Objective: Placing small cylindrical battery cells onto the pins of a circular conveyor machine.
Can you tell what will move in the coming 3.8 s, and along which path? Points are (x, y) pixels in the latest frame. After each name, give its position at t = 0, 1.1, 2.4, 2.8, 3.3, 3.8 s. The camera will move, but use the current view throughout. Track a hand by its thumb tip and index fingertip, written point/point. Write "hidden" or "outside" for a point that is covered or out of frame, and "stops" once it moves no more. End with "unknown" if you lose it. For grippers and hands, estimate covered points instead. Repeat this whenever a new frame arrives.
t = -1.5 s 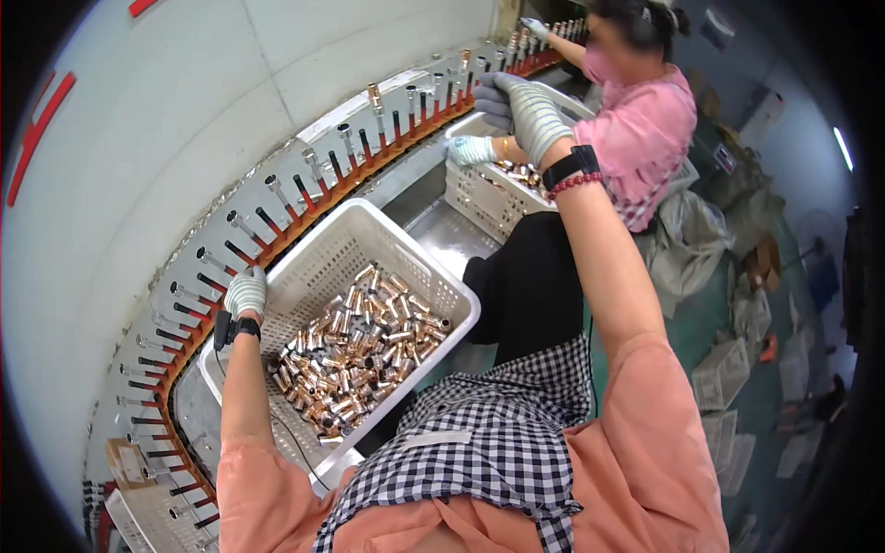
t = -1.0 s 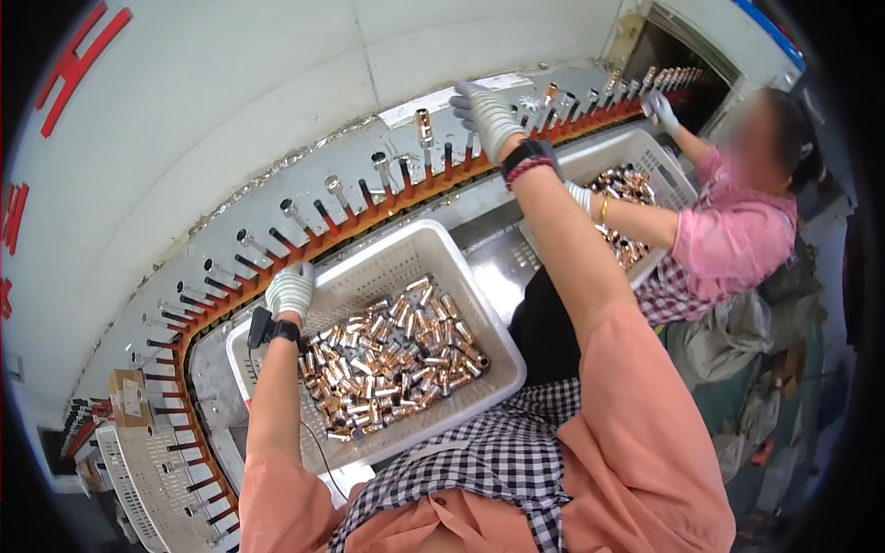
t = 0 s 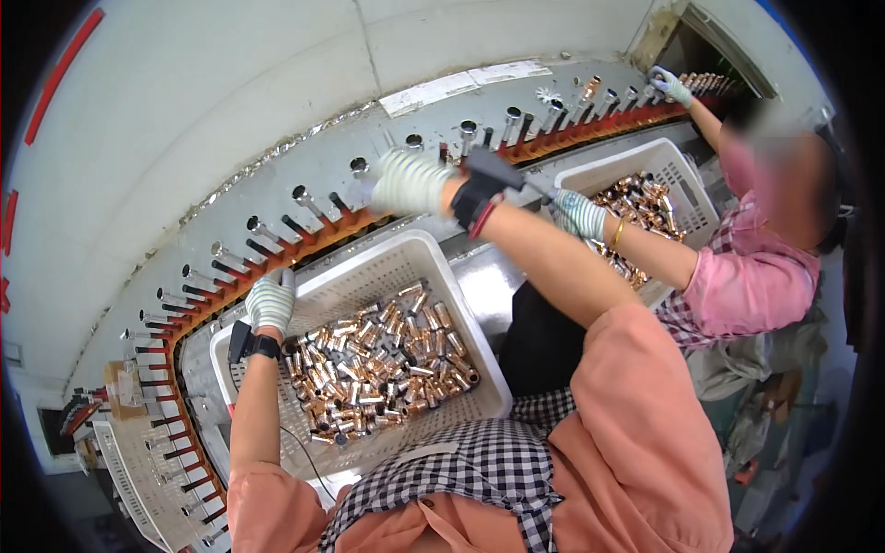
right hand: (389, 198)/(393, 193) (528, 70)/(523, 75) (387, 144)/(384, 162) (397, 144)/(401, 166) (465, 94)/(456, 107) (617, 83)/(604, 81)

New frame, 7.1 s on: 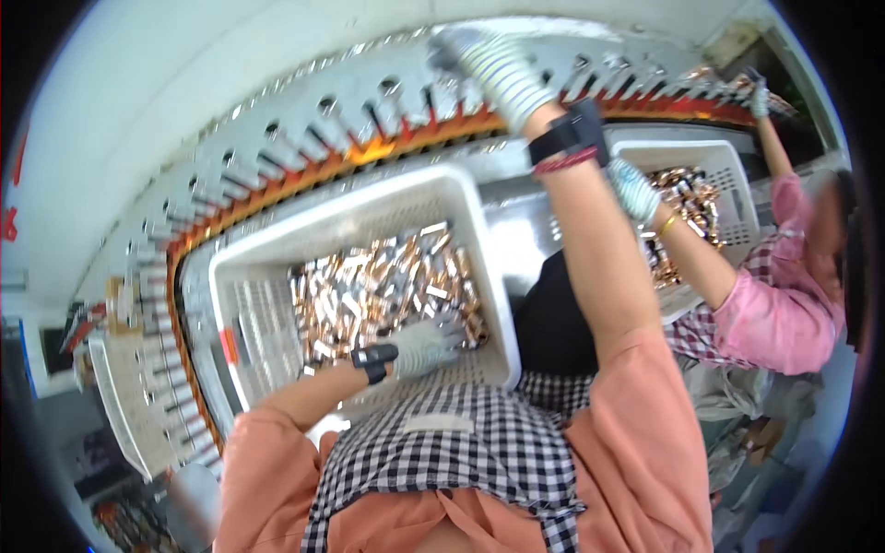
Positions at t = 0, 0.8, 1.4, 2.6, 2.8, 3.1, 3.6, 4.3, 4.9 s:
left hand: (440, 355)/(458, 349) (385, 338)/(391, 333) (328, 156)/(328, 140) (327, 176)/(335, 178) (325, 171)/(328, 173) (338, 159)/(336, 159) (310, 177)/(308, 182) (353, 159)/(350, 165) (361, 154)/(354, 160)
right hand: (443, 37)/(438, 41) (619, 1)/outside (692, 50)/(670, 41) (663, 17)/(638, 11) outside (681, 19)/(665, 12) (618, 28)/(616, 29) (498, 139)/(483, 144) (678, 31)/(658, 27)

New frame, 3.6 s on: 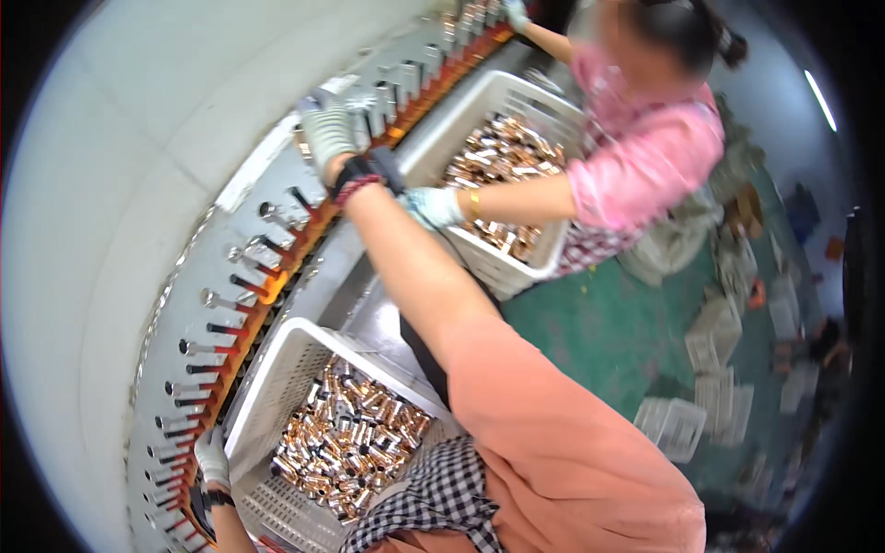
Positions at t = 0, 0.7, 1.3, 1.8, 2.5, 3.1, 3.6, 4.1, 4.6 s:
left hand: (216, 431)/(219, 431) (226, 405)/(228, 404) (225, 402)/(227, 403) (225, 408)/(229, 409) (222, 402)/(225, 403) stops
right hand: (302, 101)/(309, 93) (254, 426)/(259, 407) (330, 64)/(319, 72) (427, 52)/(416, 52) (277, 150)/(288, 155) (213, 206)/(220, 228) (219, 176)/(220, 202) (222, 178)/(223, 205) (238, 148)/(238, 174)

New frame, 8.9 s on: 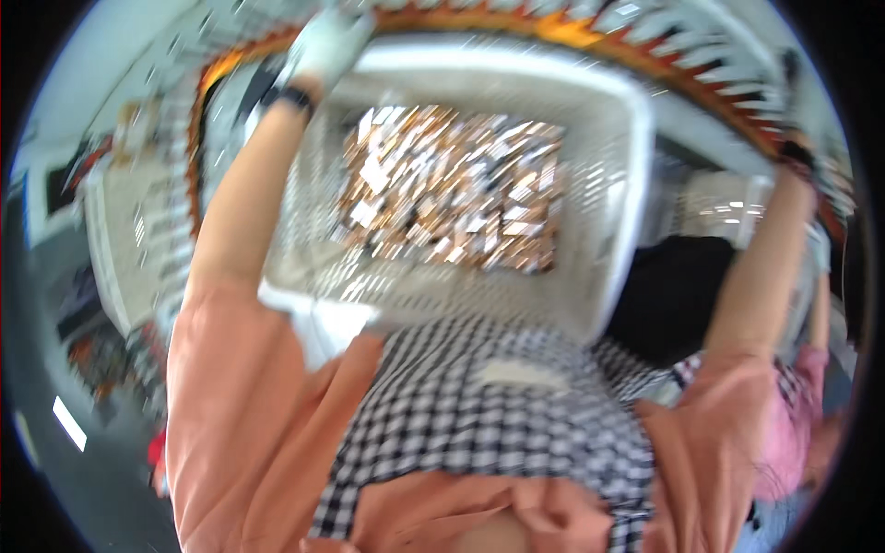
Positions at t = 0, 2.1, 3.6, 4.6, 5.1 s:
white plastic basket of copper cylinders: (456, 187) (456, 187) (467, 183) (456, 173) (452, 155)
left hand: (375, 6)/(366, 16) (376, 23)/(370, 30) (403, 202)/(398, 191) (689, 127)/(680, 115) (396, 22)/(381, 31)

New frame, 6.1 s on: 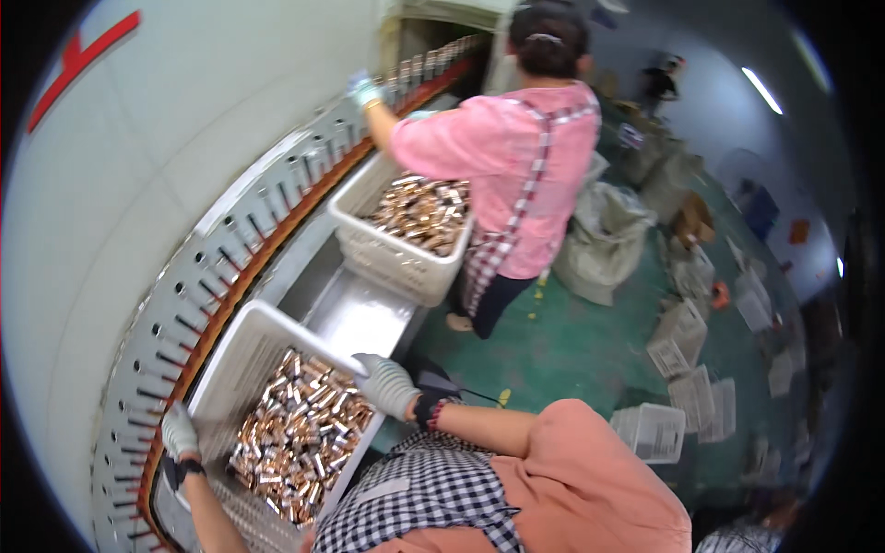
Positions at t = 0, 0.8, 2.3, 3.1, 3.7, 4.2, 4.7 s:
left hand: (176, 399)/(178, 412) (180, 412)/(182, 418) (179, 394)/(180, 399) (177, 391)/(177, 397) (178, 392)/(177, 397) (182, 388)/(181, 395) (183, 383)/(183, 391)

